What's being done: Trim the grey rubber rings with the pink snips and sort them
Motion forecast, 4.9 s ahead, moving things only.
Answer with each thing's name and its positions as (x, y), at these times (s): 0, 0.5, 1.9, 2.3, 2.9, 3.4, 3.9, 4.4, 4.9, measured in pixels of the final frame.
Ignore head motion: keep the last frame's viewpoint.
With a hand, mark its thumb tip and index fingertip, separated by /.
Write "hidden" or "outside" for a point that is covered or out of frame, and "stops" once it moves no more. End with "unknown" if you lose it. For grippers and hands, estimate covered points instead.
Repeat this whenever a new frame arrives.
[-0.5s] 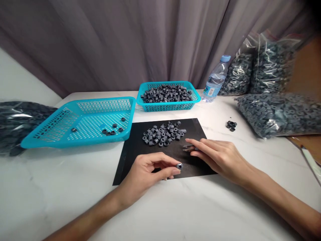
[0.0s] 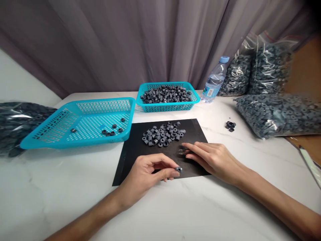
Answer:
left hand: (179, 172)/(178, 171) (181, 176)/(178, 176) (120, 125)/(117, 127) (122, 124)/(122, 122) (149, 149)/(149, 149) (162, 149)/(155, 149) (166, 146)/(168, 149) (169, 150)/(170, 151) (170, 151)/(171, 154)

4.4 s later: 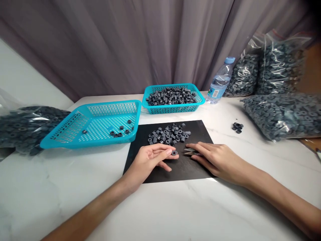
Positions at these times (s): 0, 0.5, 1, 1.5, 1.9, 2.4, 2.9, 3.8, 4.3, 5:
pink snips: (192, 152) (191, 152) (192, 152) (191, 152) (192, 152) (192, 150) (188, 159) stops
grey rubber ring: (175, 153) (175, 154) (175, 156) (175, 158) (176, 160) (176, 159) (178, 160) stops
left hand: (174, 150)/(176, 152) (176, 152)/(176, 155) (176, 152)/(176, 154) (179, 165)/(177, 157) (180, 167)/(179, 158) (179, 165)/(176, 157) (179, 163)/(181, 159) (179, 164)/(182, 157) (178, 164)/(183, 158) (181, 162)/(182, 159)

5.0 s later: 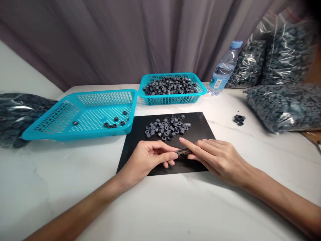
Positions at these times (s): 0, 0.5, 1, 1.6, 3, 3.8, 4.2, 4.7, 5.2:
pink snips: (186, 151) (187, 153) (187, 155) (187, 156) (188, 160) (191, 151) (191, 148) (197, 152) (197, 154)
grey rubber ring: (178, 153) (179, 155) (180, 158) (180, 160) (180, 164) (180, 163) (180, 163) (181, 160) (183, 162)
left hand: (179, 155)/(180, 151) (179, 157)/(181, 155) (179, 160)/(181, 157) (180, 162)/(182, 160) (179, 167)/(183, 162) (180, 166)/(184, 162) (180, 167)/(184, 160) (183, 164)/(181, 158) (182, 163)/(183, 161)
right hand: (192, 156)/(183, 140) (193, 156)/(184, 142) (194, 157)/(183, 144) (193, 158)/(182, 146) (195, 162)/(182, 149) (199, 153)/(187, 142) (198, 152)/(188, 140) (185, 166)/(189, 162) (186, 167)/(189, 165)

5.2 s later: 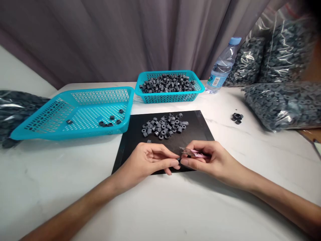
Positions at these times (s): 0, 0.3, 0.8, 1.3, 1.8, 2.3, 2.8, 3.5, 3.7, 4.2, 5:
pink snips: (194, 153) (194, 154) (196, 155) (197, 155) (190, 156) (188, 155) (187, 156) (188, 159) (189, 159) (191, 157) (189, 161)
right hand: (183, 167)/(185, 165) (183, 167)/(186, 166) (185, 166)/(190, 166) (185, 166)/(191, 166) (192, 166)/(183, 145) (193, 160)/(188, 152) (191, 161)/(188, 152) (191, 164)/(189, 154) (191, 164)/(189, 155) (193, 162)/(191, 153) (193, 167)/(186, 153)

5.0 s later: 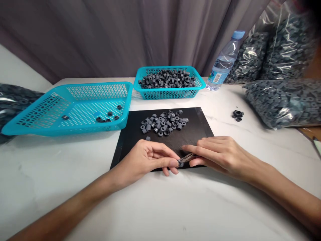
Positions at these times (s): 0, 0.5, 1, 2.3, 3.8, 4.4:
pink snips: (189, 158) (188, 160) (189, 160) (191, 144) (201, 153) (200, 154)
right hand: (192, 164)/(186, 150) (192, 167)/(184, 152) (192, 165)/(186, 153) (191, 149)/(184, 144) (186, 160)/(188, 165) (187, 159)/(186, 166)

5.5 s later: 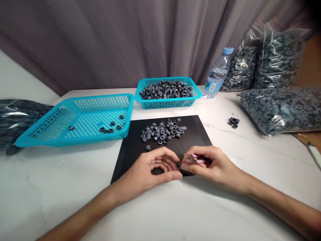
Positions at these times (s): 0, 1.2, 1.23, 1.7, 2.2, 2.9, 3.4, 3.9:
left hand: (182, 177)/(179, 165) (180, 164)/(179, 180) (179, 164)/(179, 181) (178, 163)/(178, 181) (179, 165)/(178, 166) (180, 162)/(181, 174) (180, 164)/(181, 173) (181, 169)/(179, 170)
right hand: (183, 168)/(187, 170) (184, 171)/(177, 165) (183, 170)/(177, 165) (182, 169)/(179, 165) (181, 166)/(181, 162) (183, 169)/(180, 162) (183, 171)/(179, 163) (185, 175)/(179, 164)

